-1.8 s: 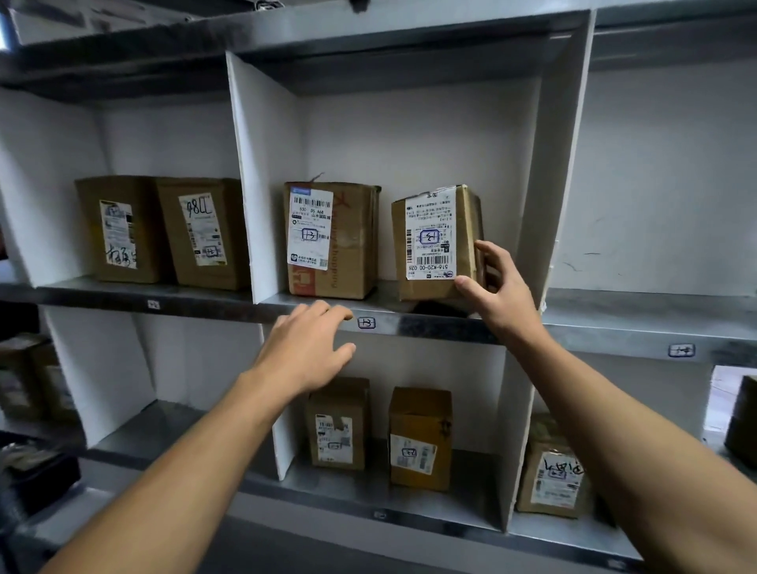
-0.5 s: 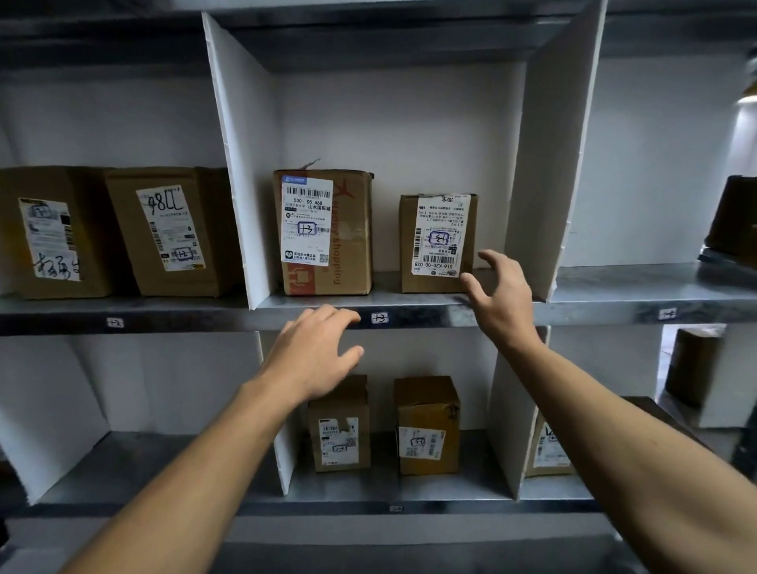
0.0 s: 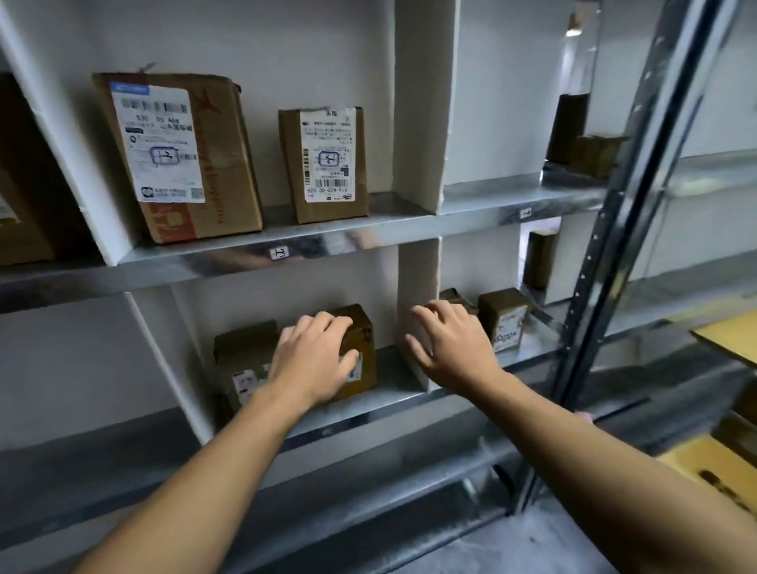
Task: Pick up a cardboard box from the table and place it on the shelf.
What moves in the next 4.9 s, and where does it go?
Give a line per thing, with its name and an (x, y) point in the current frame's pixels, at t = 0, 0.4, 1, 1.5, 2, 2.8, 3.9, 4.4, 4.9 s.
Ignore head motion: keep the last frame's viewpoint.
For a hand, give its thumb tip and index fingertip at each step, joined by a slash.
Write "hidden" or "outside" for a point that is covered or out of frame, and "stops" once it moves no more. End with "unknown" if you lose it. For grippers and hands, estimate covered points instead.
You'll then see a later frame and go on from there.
left hand: (357, 343)/(352, 311) (500, 396)/(496, 364) outside outside outside outside outside outside outside
right hand: (408, 337)/(415, 314) (565, 415)/(579, 395) outside outside outside outside outside outside outside

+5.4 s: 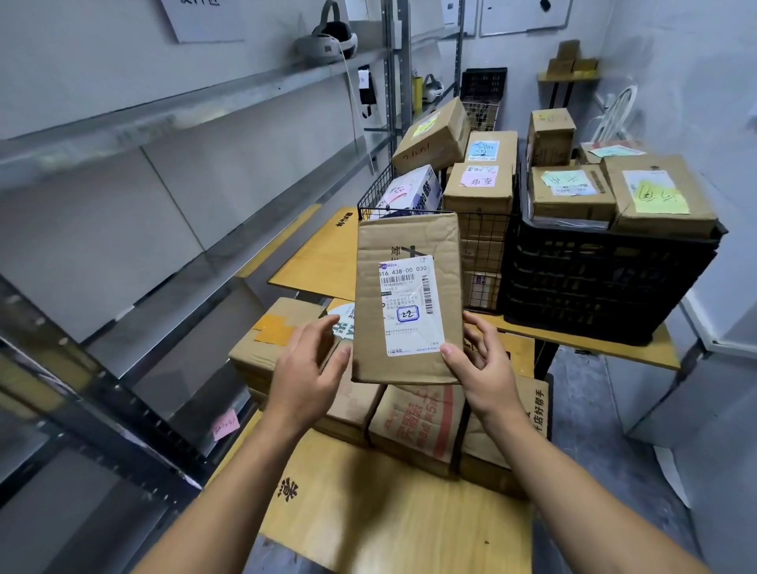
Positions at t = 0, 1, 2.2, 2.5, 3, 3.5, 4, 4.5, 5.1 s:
tall cardboard box printed Algn: (408, 298) (33, 413) hidden hidden hidden hidden hidden hidden hidden
left hand: (348, 343)/(336, 315) outside unknown
right hand: (439, 346)/(458, 313) (116, 473)/(149, 389) unknown

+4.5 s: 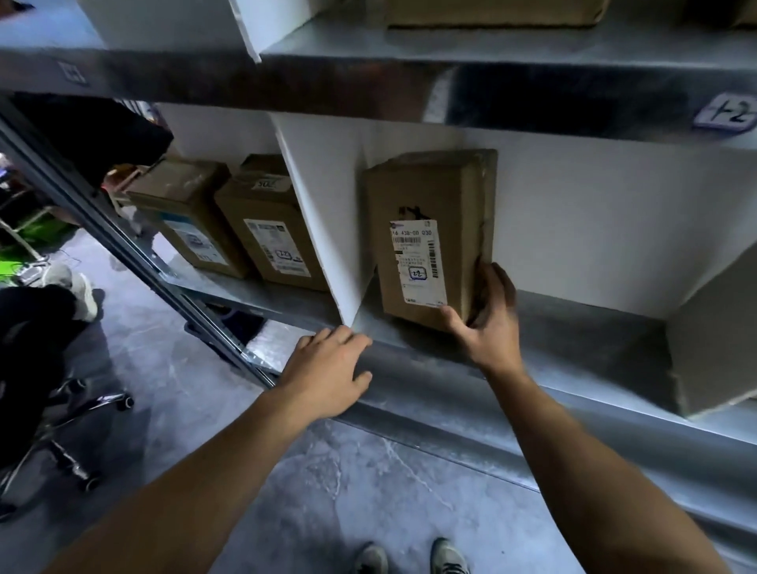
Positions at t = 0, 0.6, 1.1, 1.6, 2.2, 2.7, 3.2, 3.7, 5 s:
left hand: (373, 365)/(371, 331) (353, 361)/(356, 327) (443, 384)/(455, 353) outside unknown
right hand: (443, 307)/(482, 264) (435, 298)/(473, 275) (534, 406)/(561, 388) outside unknown

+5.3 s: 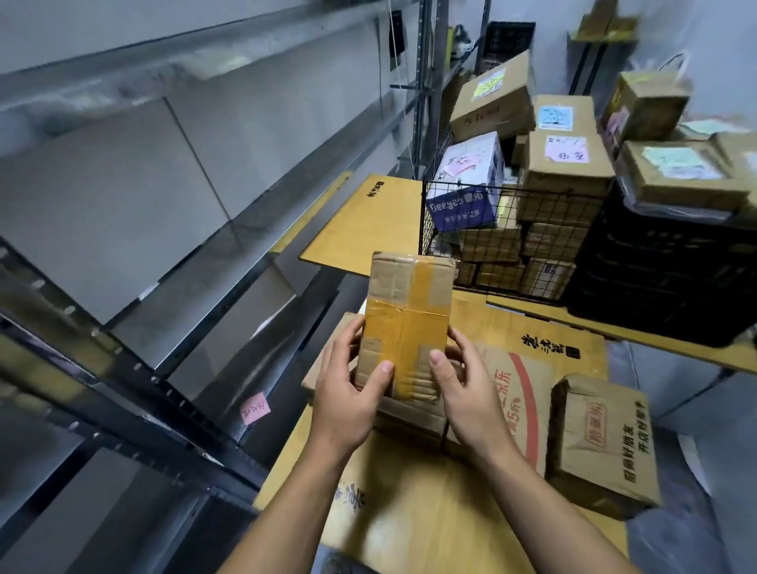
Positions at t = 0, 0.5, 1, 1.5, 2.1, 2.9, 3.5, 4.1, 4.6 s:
cardboard box with orange tape: (406, 327) (417, 320) (394, 338) (372, 340) (208, 412) hidden hidden hidden hidden
left hand: (391, 362)/(365, 315) (388, 361)/(363, 321) (373, 382)/(354, 343) (350, 386)/(334, 347) (113, 550)/(100, 511) unknown
right hand: (430, 350)/(439, 322) (463, 354)/(472, 327) (436, 366)/(438, 339) (403, 384)/(417, 339) (249, 448)/(264, 392) unknown

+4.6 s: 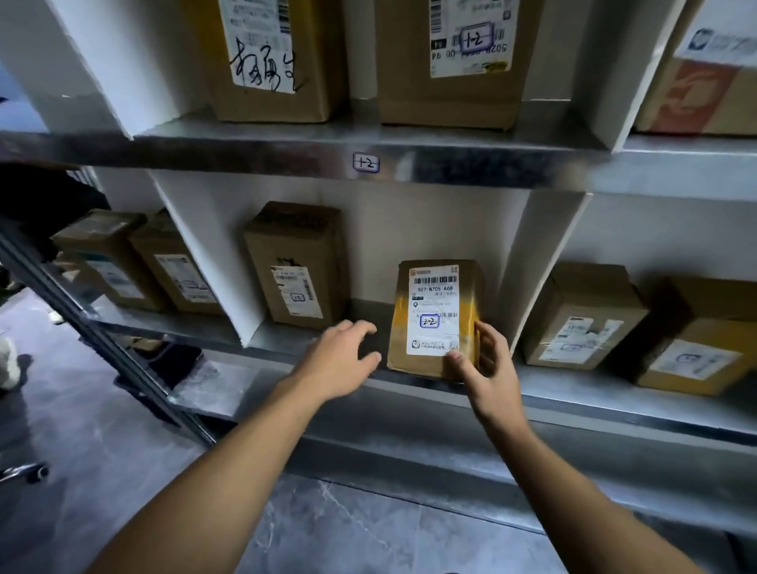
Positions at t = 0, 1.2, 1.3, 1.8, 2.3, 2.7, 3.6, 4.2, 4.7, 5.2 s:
cardboard box with orange tape: (435, 318) (436, 286) (438, 288) (429, 292) (429, 292) hidden hidden hidden hidden hidden
left hand: (378, 351)/(375, 325) (402, 335)/(403, 305) (396, 335)/(395, 306) (399, 357)/(404, 336) (523, 425)/(529, 397) outside unknown
right hand: (449, 350)/(472, 322) (444, 332)/(463, 307) (443, 331)/(464, 308) (458, 377)/(468, 369) (591, 467)/(610, 452) outside unknown

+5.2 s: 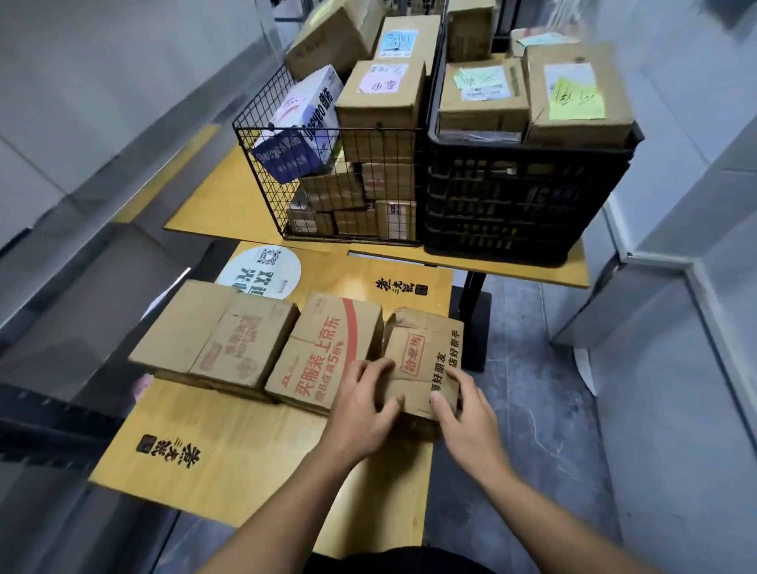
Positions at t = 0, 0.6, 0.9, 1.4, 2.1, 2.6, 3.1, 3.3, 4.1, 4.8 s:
crumpled cardboard box with red stamp and black Chinese print: (420, 368) (429, 322) (405, 317) (409, 320) (327, 336) (173, 372) outside outside hidden hidden
left hand: (402, 393)/(391, 358) (389, 351)/(373, 315) (390, 355)/(372, 310) (368, 357)/(359, 321) (309, 385)/(279, 343) (147, 444)/(112, 405) outside outside unknown
right hand: (434, 392)/(444, 364) (462, 359)/(473, 326) (441, 350)/(449, 321) (446, 356)/(455, 323) (352, 373)/(366, 321) (212, 414)/(226, 352) outside outside unknown

